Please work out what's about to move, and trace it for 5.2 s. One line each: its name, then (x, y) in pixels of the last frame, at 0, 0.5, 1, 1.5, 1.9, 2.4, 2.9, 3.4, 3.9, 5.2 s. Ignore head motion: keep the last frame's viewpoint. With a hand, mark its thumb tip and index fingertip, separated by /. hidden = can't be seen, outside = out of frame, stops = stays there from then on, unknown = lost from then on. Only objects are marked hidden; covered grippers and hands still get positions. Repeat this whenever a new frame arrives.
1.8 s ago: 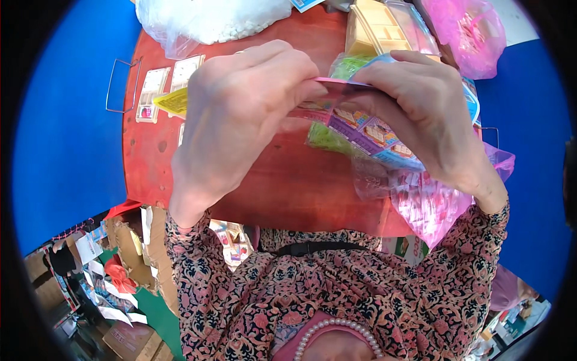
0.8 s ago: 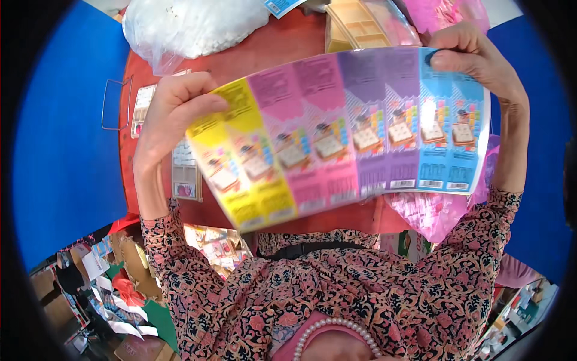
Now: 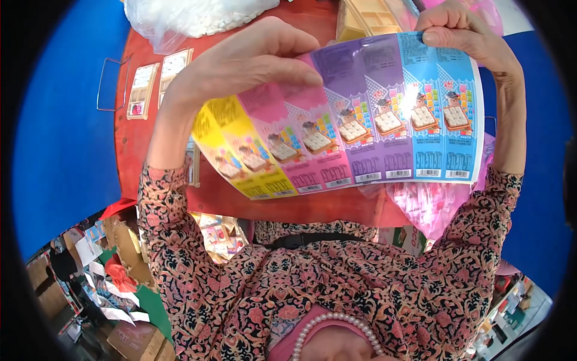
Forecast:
multicolored sticker label sheets: (341, 125) (337, 111) (311, 79) (314, 104) (337, 102) (343, 104) (331, 111) (337, 118) (289, 105) (335, 93)
blue label strip: (457, 113) hidden hidden hidden hidden hidden hidden hidden hidden (296, 110)
left hand: (317, 73)/(320, 70) (319, 63)/(330, 57) (308, 30)/(297, 4) (283, 74)/(281, 73) (281, 107)/(291, 73) (277, 103)/(291, 90) (257, 96)/(268, 87) (237, 119)/(229, 96) (239, 86)/(245, 85) (242, 81)/(224, 59)
right hand: (429, 40)/(424, 42) (428, 22)/(412, 11) (319, 93)/(302, 45) (324, 78)/(320, 75) (350, 63)/(345, 66) (363, 59)/(355, 63) (364, 59)/(356, 59) (369, 74)/(356, 71) (330, 79)/(325, 75) (364, 53)/(356, 33)

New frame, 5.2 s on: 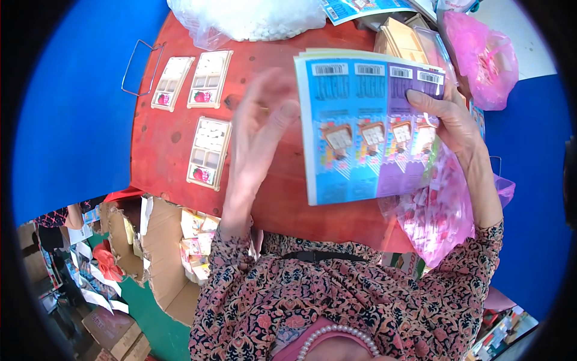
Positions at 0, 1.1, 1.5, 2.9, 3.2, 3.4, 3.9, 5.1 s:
multicolored sticker label sheets: (374, 126) (397, 151) (411, 158) (418, 155) stops
blue label strip: (335, 135) (398, 170) (409, 184) (407, 185) (408, 187) (406, 187) (406, 186) (417, 188)
left hand: (300, 102)/(279, 72) (364, 130)/(371, 128) (382, 150)/(389, 149) (390, 160)/(392, 158) (390, 161)/(393, 158) (389, 160)/(393, 158) (389, 159)/(392, 157) (392, 170)/(398, 169)
right hand: (408, 96)/(400, 73) (386, 142)/(389, 122) (399, 158)/(403, 143) (407, 166)/(406, 159) (408, 166)/(406, 158) (406, 168)/(404, 161) (404, 165)/(403, 158) (408, 179)/(404, 170)

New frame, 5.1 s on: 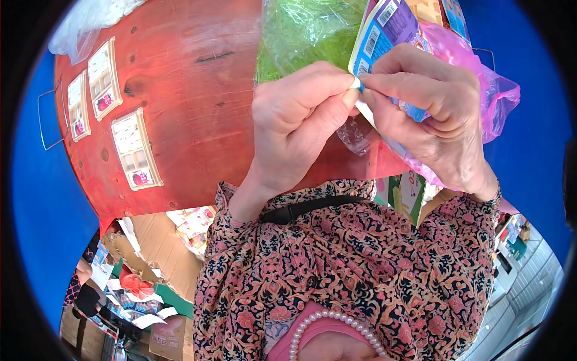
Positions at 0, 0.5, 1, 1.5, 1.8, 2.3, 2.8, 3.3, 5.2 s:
multicolored sticker label sheets: (392, 63) (393, 63) (390, 66) (388, 70) (387, 71) (387, 71) (371, 58) outside (389, 1)
blue label strip: (397, 116) (397, 121) (391, 118) (388, 107) (387, 109) (390, 109) (397, 88) hidden (171, 167)
left hand: (348, 95)/(357, 90) (352, 97)/(361, 90) (351, 88)/(359, 86) (341, 80)/(354, 73) (339, 80)/(352, 73) (341, 75)/(356, 72) (306, 62)/(323, 57) (282, 11)/(296, 7) (186, 161)/(137, 148)
right hand: (378, 102)/(367, 90) (375, 97)/(369, 88) (372, 91)/(366, 82) (368, 87)/(357, 70) (361, 86)/(354, 73) (365, 83)/(353, 73) (385, 43)/(374, 48) unknown

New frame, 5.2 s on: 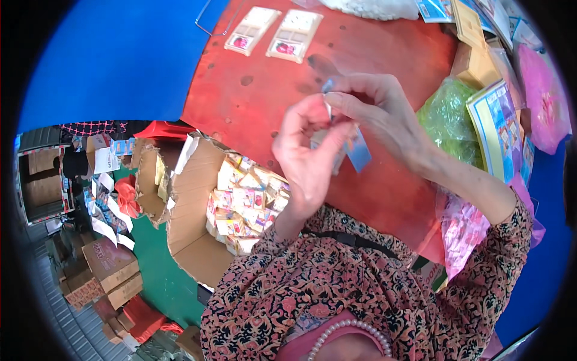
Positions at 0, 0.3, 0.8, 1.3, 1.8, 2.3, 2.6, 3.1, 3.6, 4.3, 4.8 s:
blue label strip: (347, 131) (329, 124) (325, 137) (325, 137) (328, 136) (314, 154) (310, 163) (302, 170) (307, 151) (340, 128) (345, 135)
beige tray of white candies: (330, 149) (330, 149) (330, 149) (330, 149) (330, 149) (316, 140) (311, 151) (297, 158) (304, 134) (321, 121) (329, 119)
left hand: (364, 136)/(335, 98) (307, 107)/(301, 105) (296, 122)/(284, 116) (302, 121)/(285, 114) (307, 121)/(292, 113) (290, 149)/(271, 145) (284, 176)/(269, 174) (295, 182)/(292, 172) (297, 163)/(295, 150) (294, 133)/(300, 131) (308, 130)/(321, 130)
right hand: (341, 94)/(340, 105) (350, 128)/(348, 97) (360, 151)/(367, 153) (351, 145)/(367, 152) (354, 145)/(369, 154) (345, 154)/(358, 159) (342, 159)/(355, 163) (335, 162)/(349, 162) (333, 147)/(335, 140) (361, 123)/(352, 121) (361, 127)/(351, 122)

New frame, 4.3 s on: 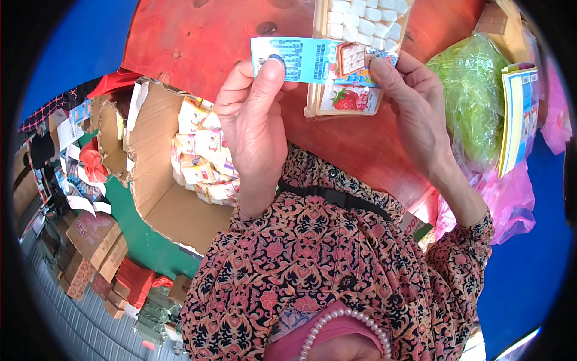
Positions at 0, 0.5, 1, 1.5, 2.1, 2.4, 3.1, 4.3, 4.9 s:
blue label strip: (344, 61) (347, 71) (409, 136) (427, 152) (431, 160) (434, 163) (453, 165) (471, 166) (420, 121)
beige tray of white candies: (355, 52) (353, 55) (444, 110) (464, 128) (466, 137) (469, 141) (490, 149) (499, 154) (449, 102)
left hand: (270, 66)/(279, 62) (291, 60)/(310, 60) (396, 121)/(407, 115) (427, 130)/(420, 142) (433, 134)/(428, 143) (432, 139)/(429, 147) (445, 145)/(439, 154) (449, 152)/(438, 143) (437, 138)/(439, 103)
right hand: (377, 59)/(358, 53) (377, 64)/(356, 54) (429, 115)/(397, 85) (448, 121)/(420, 105) (447, 128)/(426, 117) (447, 123)/(425, 121) (457, 121)/(455, 133) (483, 129)/(471, 136) (456, 106)/(432, 80)

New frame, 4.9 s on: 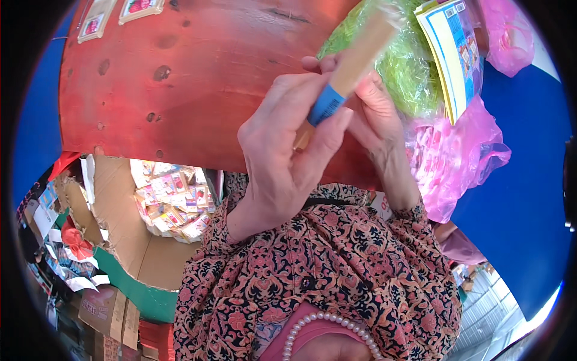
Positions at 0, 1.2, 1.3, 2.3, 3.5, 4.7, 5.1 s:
multicolored sticker label sheets: (453, 56) (453, 56) (453, 56) (460, 38) (441, 59) (449, 68) (448, 67)
blue label strip: (325, 106) (166, 159) (133, 175) hidden hidden hidden hidden
beige tray of white candies: (347, 74) (153, 141) (122, 166) hidden hidden hidden hidden
left hand: (348, 118)/(337, 80) (160, 166)/(160, 141) (122, 194)/(124, 163) (163, 196)/(152, 194) (410, 83)/(386, 13) (405, 86)/(414, 17) (409, 85)/(410, 20)
right hand: (366, 72)/(332, 55) (275, 149)/(273, 101) (300, 137)/(306, 84) (450, 68)/(454, 47) (418, 83)/(425, 56) (432, 103)/(438, 81) (436, 97)/(442, 84)

